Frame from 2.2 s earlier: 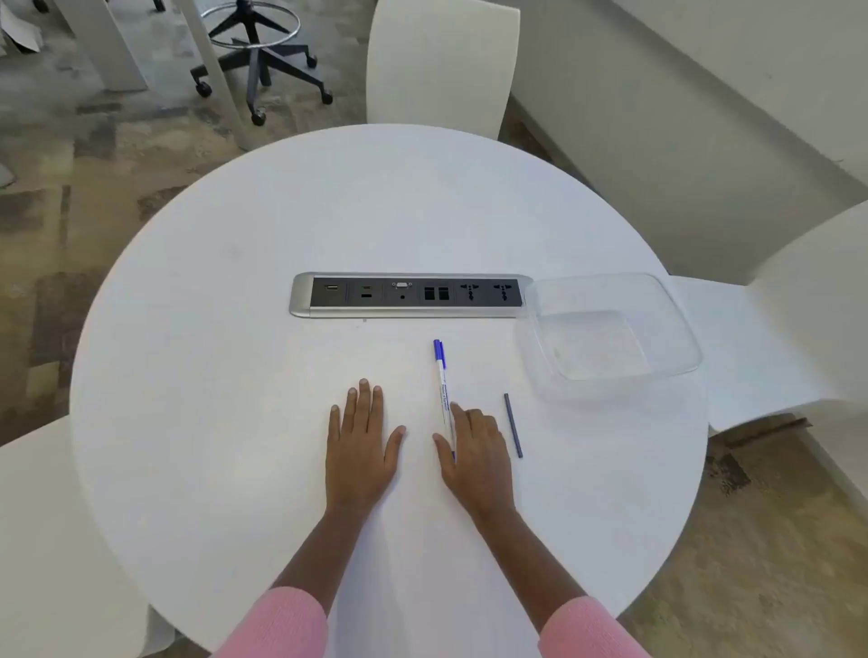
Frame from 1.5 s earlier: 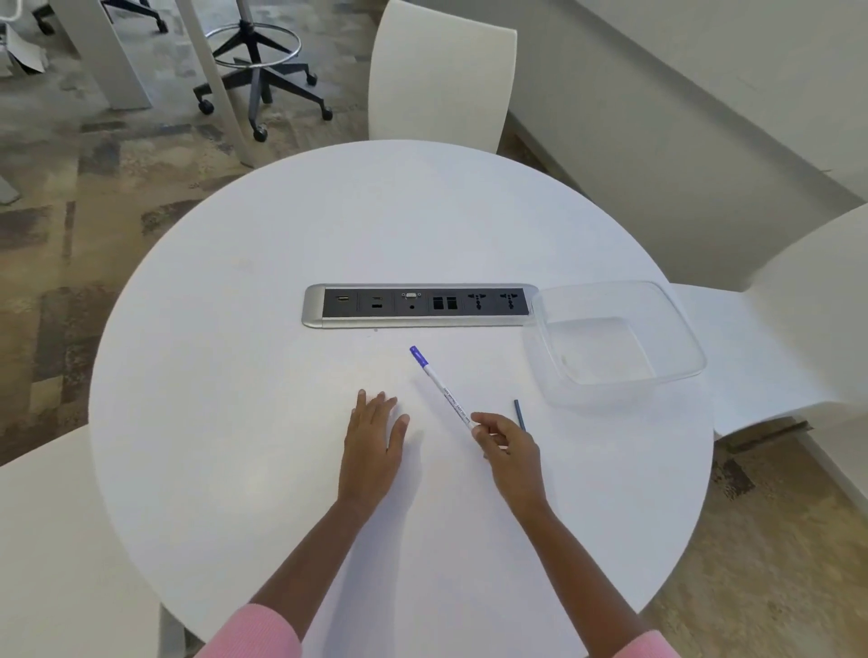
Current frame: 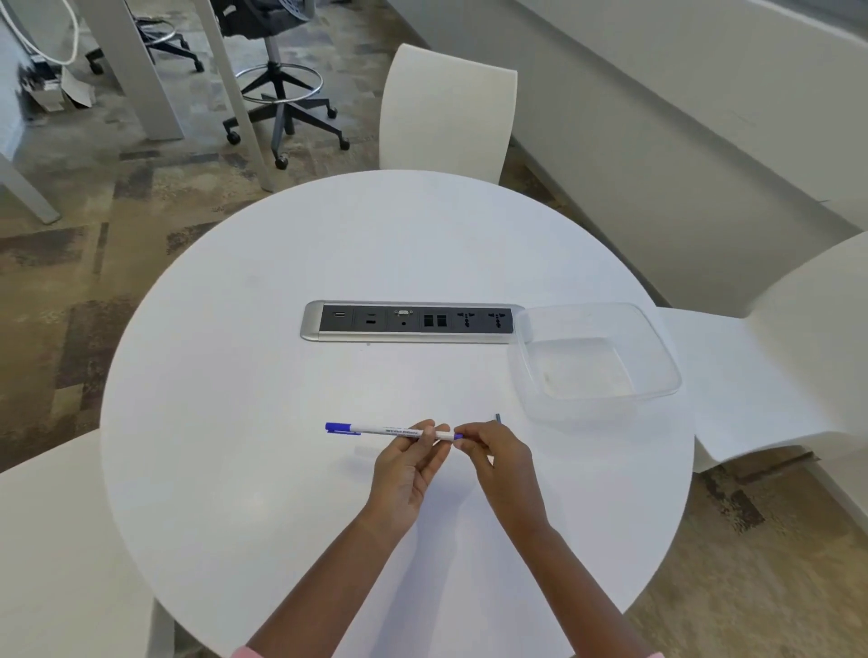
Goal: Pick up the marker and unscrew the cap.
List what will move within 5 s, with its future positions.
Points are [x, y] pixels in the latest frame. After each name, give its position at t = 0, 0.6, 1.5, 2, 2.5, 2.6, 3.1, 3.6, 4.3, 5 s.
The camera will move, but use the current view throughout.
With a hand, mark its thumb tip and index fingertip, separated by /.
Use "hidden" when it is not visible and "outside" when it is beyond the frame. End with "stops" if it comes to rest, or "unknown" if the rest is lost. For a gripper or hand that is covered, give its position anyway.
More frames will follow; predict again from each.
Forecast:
white marker with blue cap: [392, 431] [399, 428] [403, 420] [402, 419] [404, 417] stops
small blue end cap: [458, 437] [465, 434] [475, 431] hidden hidden hidden [478, 430] [476, 429] [473, 427] hidden
left hand: [432, 429]/[438, 424] [443, 427]/[449, 425] [445, 420]/[450, 415] [447, 420]/[453, 420] [447, 417]/[453, 414] [448, 417]/[454, 417] [449, 418]/[455, 416] [450, 415]/[457, 416] [440, 413]/[446, 408] [446, 417]/[453, 417]
right hand: [462, 439]/[452, 435] [477, 438]/[474, 445] [476, 428]/[477, 436] [475, 430]/[472, 451] [476, 432]/[484, 443] [474, 426]/[479, 443] [472, 435]/[473, 439] [478, 427]/[474, 450] [470, 437]/[475, 433] [472, 434]/[473, 456]

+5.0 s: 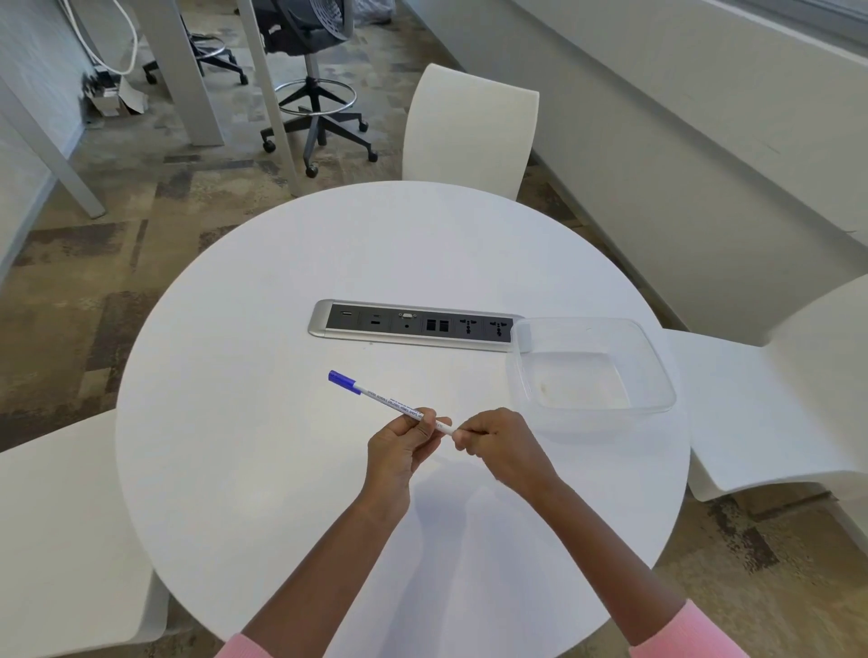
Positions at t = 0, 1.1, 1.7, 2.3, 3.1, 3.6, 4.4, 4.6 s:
left hand: [432, 413]/[439, 414] [436, 410]/[442, 409] [432, 401]/[439, 398] [439, 402]/[445, 401] [438, 396]/[445, 393] stops
right hand: [457, 432]/[455, 453] [462, 425]/[461, 445] [455, 420]/[459, 420] [463, 415]/[468, 442] [473, 400]/[465, 403] [472, 396]/[465, 417] [464, 398]/[463, 406] [465, 396]/[461, 413]

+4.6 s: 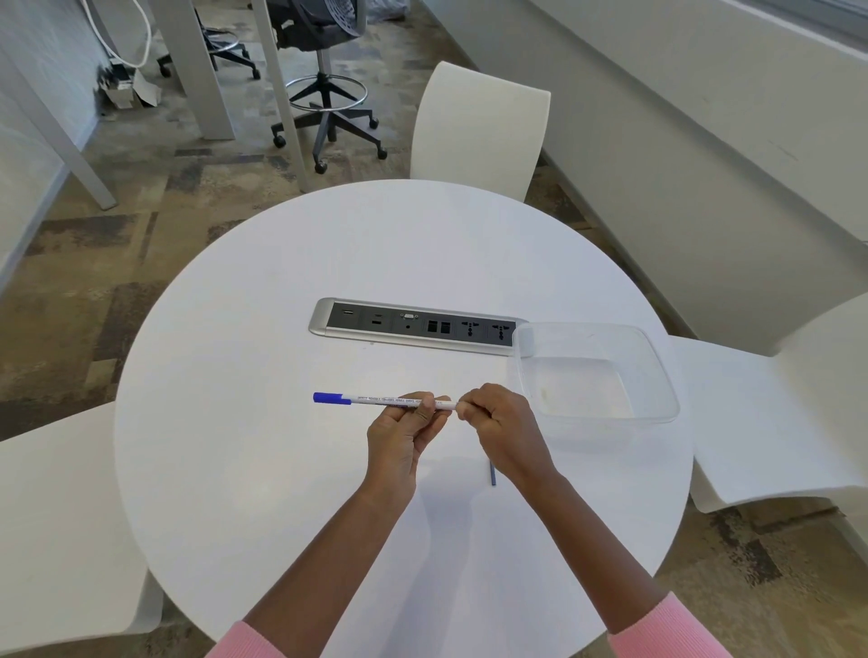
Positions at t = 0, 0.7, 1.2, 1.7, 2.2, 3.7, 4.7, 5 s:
right hand: [462, 401]/[458, 418] [460, 411]/[461, 413] [461, 413]/[464, 442] [458, 422]/[456, 415] [464, 411]/[468, 438] [457, 402]/[450, 419] [459, 416]/[465, 443] [453, 413]/[449, 423]

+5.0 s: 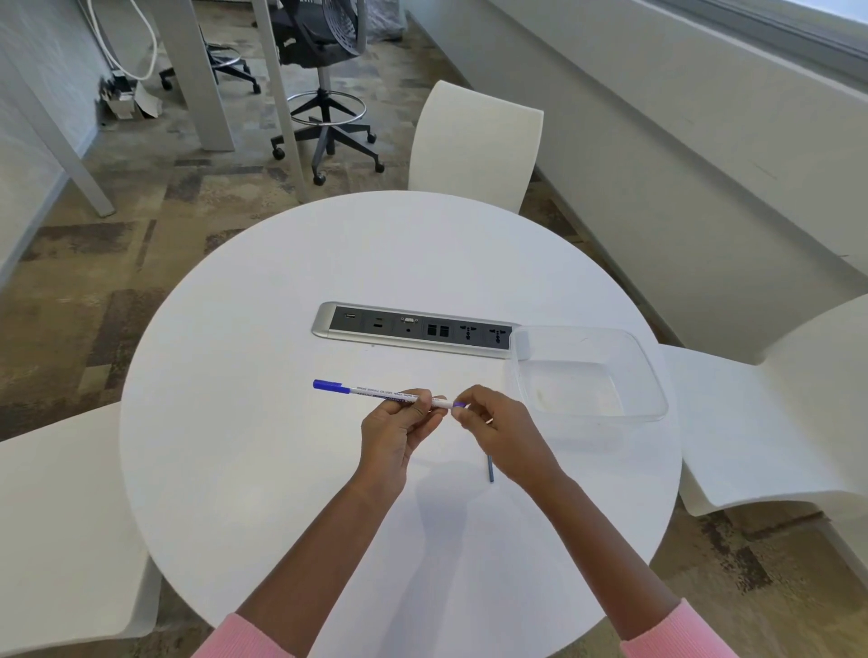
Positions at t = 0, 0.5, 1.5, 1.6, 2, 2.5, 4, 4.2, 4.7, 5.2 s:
right hand: [454, 407]/[451, 416] [460, 412]/[462, 418] [461, 407]/[460, 413] [460, 405]/[459, 414] [461, 403]/[466, 431] [461, 407]/[461, 410] [463, 398]/[461, 430] [460, 406]/[455, 404] [468, 393]/[462, 406] [456, 408]/[456, 398]

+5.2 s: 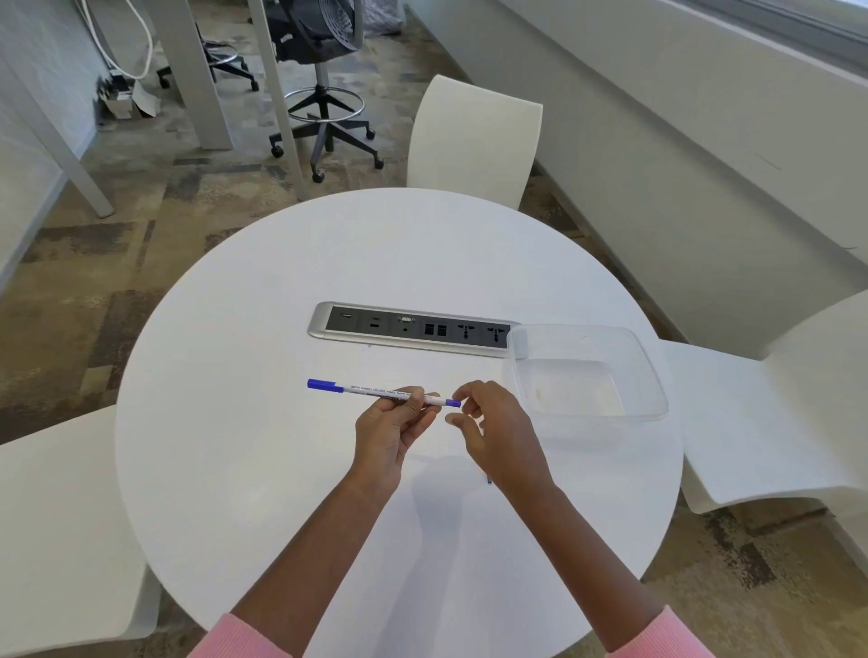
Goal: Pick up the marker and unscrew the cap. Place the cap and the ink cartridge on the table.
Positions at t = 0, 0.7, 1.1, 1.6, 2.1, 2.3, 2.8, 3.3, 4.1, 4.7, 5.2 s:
white marker with blue cap: [378, 393] [383, 397] [379, 398] [384, 400] [383, 399] [383, 398] [387, 394] [380, 395] [361, 401] [355, 400] [351, 401]
small blue end cap: [453, 403] [453, 408] [453, 410] [456, 412] [457, 410] [454, 408] [462, 408] [456, 407] [446, 412] [475, 420] [465, 433]
left hand: [421, 392]/[427, 390] [424, 397]/[429, 396] [421, 398]/[427, 396] [428, 399]/[433, 399] [425, 398]/[431, 397] [426, 397]/[432, 396] [432, 395]/[437, 394] [422, 394]/[428, 393] [405, 398]/[411, 396] [398, 398]/[403, 398] [394, 400]/[399, 400]
right hand: [452, 410]/[452, 400] [455, 402]/[460, 435] [452, 412]/[453, 410] [462, 398]/[459, 434] [459, 412]/[459, 415] [458, 404]/[457, 413] [463, 395]/[465, 431] [454, 410]/[458, 414] [464, 404]/[455, 425] [485, 431]/[483, 439] [471, 444]/[480, 452]

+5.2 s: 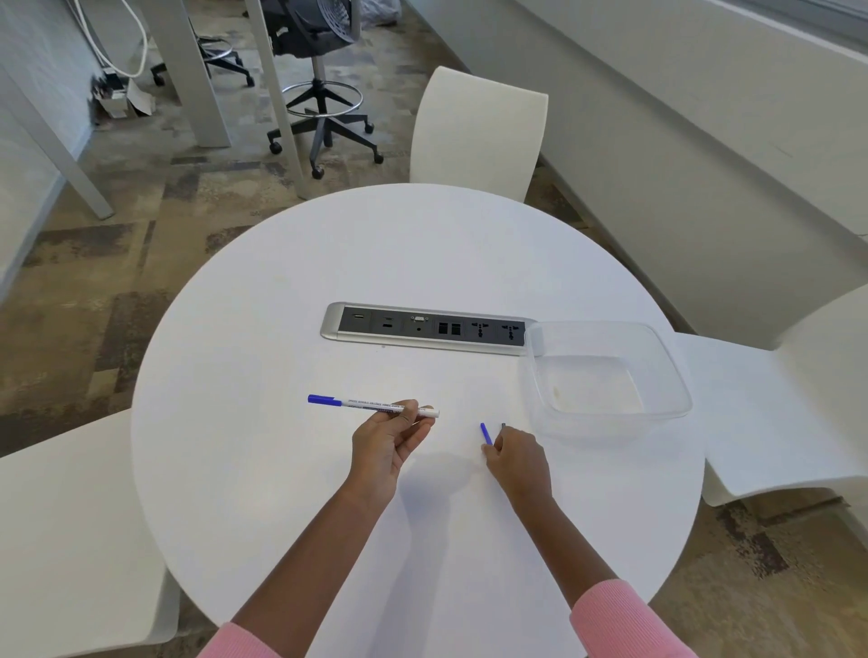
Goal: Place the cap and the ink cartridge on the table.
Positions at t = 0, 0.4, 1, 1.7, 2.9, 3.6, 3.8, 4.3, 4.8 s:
white marker with blue cap: [373, 406] [376, 406] [444, 409] [475, 402] [470, 408] [469, 375] [463, 405] [425, 425] [427, 424]
left hand: [416, 404]/[421, 404] [416, 403]/[423, 406] [446, 422]/[458, 445] [392, 424]/[377, 416] [390, 434]/[377, 422] stops
right hand: [491, 445]/[501, 453] [484, 441]/[496, 451] [436, 404]/[432, 424] [467, 415]/[463, 408] [456, 419]/[453, 414] [459, 396]/[460, 386] [457, 433]/[461, 423] [418, 438]/[427, 427] [462, 427]/[450, 414]

